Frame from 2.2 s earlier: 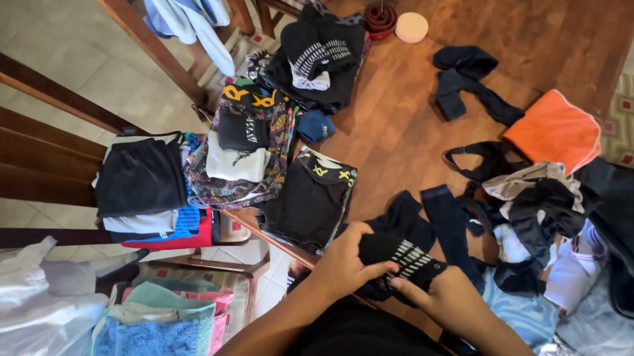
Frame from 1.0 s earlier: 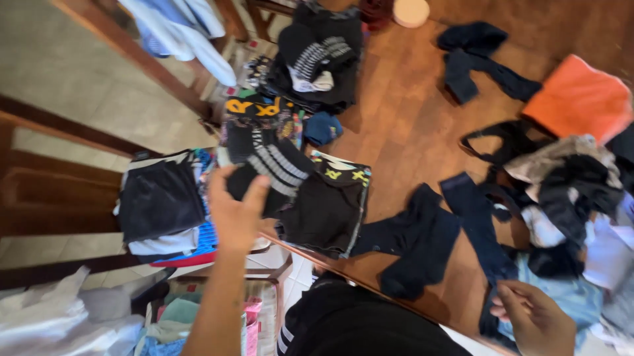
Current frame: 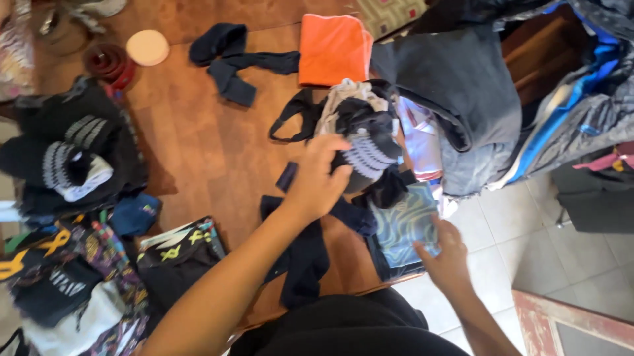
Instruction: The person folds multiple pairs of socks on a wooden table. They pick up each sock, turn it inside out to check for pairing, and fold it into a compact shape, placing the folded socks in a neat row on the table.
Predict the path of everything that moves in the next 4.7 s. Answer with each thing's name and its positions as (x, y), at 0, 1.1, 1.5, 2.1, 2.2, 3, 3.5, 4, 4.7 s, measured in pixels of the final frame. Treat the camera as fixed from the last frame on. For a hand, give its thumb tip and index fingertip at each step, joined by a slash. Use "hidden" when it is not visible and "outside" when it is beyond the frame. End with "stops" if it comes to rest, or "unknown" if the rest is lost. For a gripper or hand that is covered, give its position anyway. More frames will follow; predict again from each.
black sock bundle with white stripes: (367, 158) (390, 164) stops
thin navy sock: (230, 83) (230, 83) (230, 83) (235, 85) (270, 118) (379, 170) (365, 206) (323, 234) (329, 214)
thin navy sock: (267, 61) (267, 61) (267, 61) (267, 61) (267, 61) (249, 32) (205, 198) (293, 220) (242, 190)
dark crew sock: (218, 43) (218, 43) (218, 43) (218, 43) (218, 43) (231, 58) (263, 190) stops
left hand: (345, 165)/(347, 148) (233, 244)/(235, 233) (237, 169)/(237, 161) (232, 94)/(223, 83) (261, 119)/(254, 97) (227, 43)/(225, 46) (220, 213)/(225, 216) (318, 245)/(314, 219) (266, 189)/(265, 170)
right hand: (417, 243)/(434, 214) (348, 210)/(348, 222) (393, 223)/(386, 205) (329, 186)/(323, 185) (312, 156)/(309, 149) (369, 190)/(355, 180) (354, 211)/(350, 196) (305, 259)/(305, 216) (366, 266)/(366, 248)

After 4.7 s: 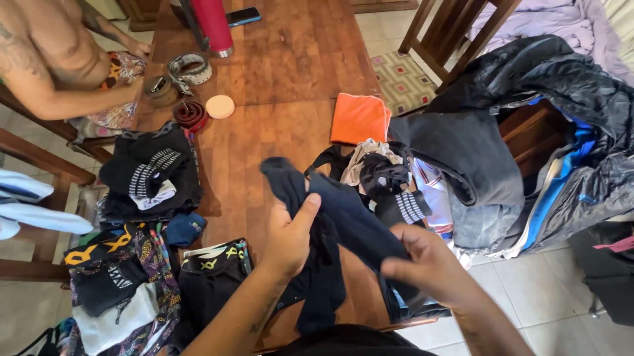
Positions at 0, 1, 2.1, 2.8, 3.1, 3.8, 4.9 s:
thin navy sock: (357, 222) (449, 206) (446, 211) (477, 218) (450, 208) (530, 197) (350, 276)
thin navy sock: (295, 196) (319, 200) (343, 268) (344, 227) hidden hidden (306, 245)
left hand: (313, 196)/(313, 184) (318, 201)/(347, 180) (376, 229)/(384, 224) (339, 221)/(342, 200) (410, 248)/(410, 232) (419, 267)/(436, 234) (298, 293)/(302, 280)
right hand: (385, 263)/(385, 254) (535, 186)/(520, 183) (469, 174)/(431, 194) (442, 211)/(426, 180) (440, 188)/(433, 165) (601, 147)/(615, 150) (402, 254)/(403, 244)

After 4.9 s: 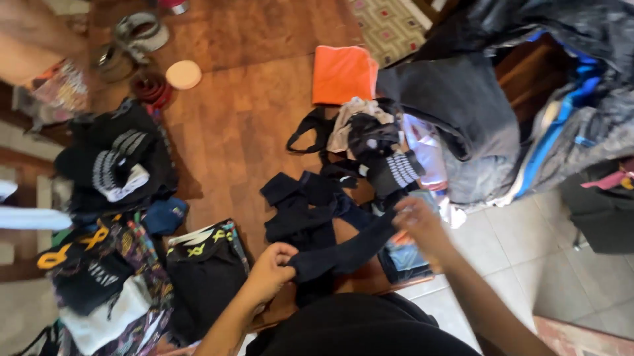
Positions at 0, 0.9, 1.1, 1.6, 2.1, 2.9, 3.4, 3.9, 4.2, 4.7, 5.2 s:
thin navy sock: (297, 220) (317, 208) (336, 165) (366, 174) (409, 173) (441, 181) (384, 191) (367, 198) (357, 209) (361, 203) (344, 191)
left hand: (294, 269)/(297, 255) (301, 209)/(313, 188) (314, 164)/(318, 141) (351, 174)/(342, 172) (365, 245)/(353, 216) (354, 214)/(365, 212) (370, 207)/(365, 203) (361, 207)/(365, 211) (335, 201)/(335, 201) (359, 217)/(364, 215) (342, 214)/(340, 204)
right hand: (398, 218)/(399, 207) (319, 229)/(317, 190) (340, 171)/(344, 167) (383, 142)/(387, 140) (472, 123)/(468, 127) (510, 145)/(506, 118) (395, 206)/(410, 189) (365, 212)/(375, 204) (391, 202)/(398, 196) (357, 205)/(361, 195) (351, 195)/(353, 190)

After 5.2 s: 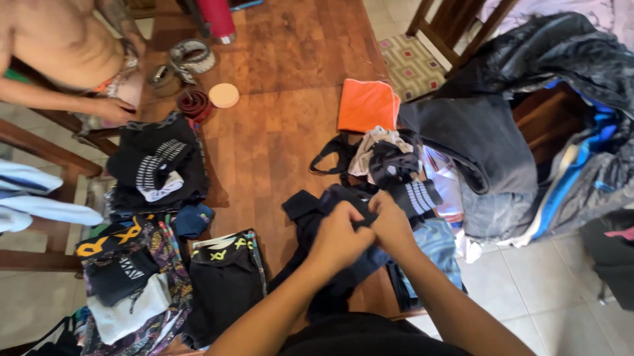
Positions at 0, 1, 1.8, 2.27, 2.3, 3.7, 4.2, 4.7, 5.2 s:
thin navy sock: (363, 265) (363, 265) (363, 265) (363, 265) (363, 265) (363, 265) (345, 262) (347, 250) (342, 244)
thin navy sock: (362, 212) (356, 215) (369, 249) (365, 217) (361, 210) (343, 267) (346, 269) (347, 260) (340, 229)
left hand: (360, 232)/(358, 222) (352, 224)/(351, 220) (378, 205)/(379, 228) (331, 182)/(337, 183) (315, 178)/(323, 180) (303, 277)/(291, 271) (311, 285)/(294, 277) (314, 279)/(311, 276) (352, 239)/(348, 207)
right hand: (368, 217)/(370, 212) (365, 218)/(358, 215) (397, 260)/(377, 245) (379, 228)/(366, 208) (386, 221)/(374, 204) (383, 249)/(392, 237) (403, 274)/(404, 269) (449, 309)/(475, 320) (345, 247)/(333, 213)

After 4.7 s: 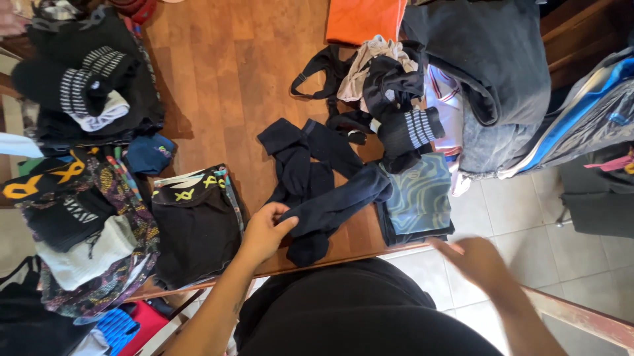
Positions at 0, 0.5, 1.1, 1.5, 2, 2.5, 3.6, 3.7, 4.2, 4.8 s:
thin navy sock: (335, 207) (332, 264) (353, 169) (358, 153) hidden (224, 243) (298, 169) (276, 152) (314, 160) (338, 184)
thin navy sock: (332, 201) (326, 176) (354, 129) (356, 128) (310, 162) (284, 191) (307, 157) (287, 143) (320, 150) (337, 173)
left hand: (295, 221)/(292, 217) (340, 186)/(336, 146) (340, 169)/(326, 156) (335, 160)/(322, 140) (273, 150)/(328, 187) (272, 129)/(284, 128) (303, 177)/(293, 161) (297, 162)/(279, 155) (325, 164)/(327, 151) (312, 167)/(321, 173)
right hand: (434, 248)/(459, 258) (330, 193)/(318, 152) (371, 102)/(359, 109) (385, 97)/(370, 101) (335, 174)/(327, 166) (324, 238)/(317, 242) (331, 156)/(331, 140) (334, 157)/(335, 135) (348, 158)/(332, 132) (360, 186)/(343, 149)

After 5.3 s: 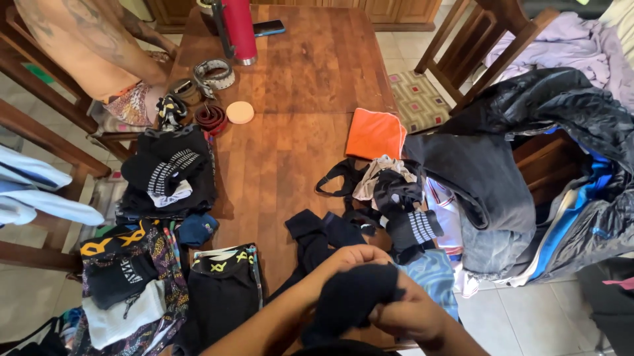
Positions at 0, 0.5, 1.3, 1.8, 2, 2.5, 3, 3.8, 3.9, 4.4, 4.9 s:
thin navy sock: (355, 295) (355, 255) (336, 294) (225, 309) stops
thin navy sock: (357, 292) (355, 254) (335, 292) (225, 308) stops
dark crew sock: (308, 237) (308, 237) (308, 237) (308, 237) (308, 237) (308, 237) (308, 237) (315, 259) (320, 257) (340, 240) (330, 244)
blue sock bundle: (197, 229) (197, 229) (197, 229) (197, 229) (197, 229) (194, 212) (218, 272) (223, 280) stops
left hand: (386, 258)/(392, 259) (356, 237)/(350, 237) (310, 273)/(306, 278) (205, 306)/(192, 289) (209, 302)/(214, 295) (187, 230)/(178, 214) (245, 288)/(251, 274) (311, 297)/(319, 282) (312, 310)/(314, 300) (291, 288)/(299, 283) (289, 280)/(297, 279)
right hand: (372, 312)/(366, 286) (349, 279)/(340, 257) (363, 289)/(359, 282) (394, 282)/(390, 282) (383, 285)/(380, 288) (396, 294)/(394, 294) (356, 287)/(359, 278) (337, 243)/(323, 253) (338, 243)/(327, 248) (372, 218)/(372, 206) (364, 218)/(362, 212)

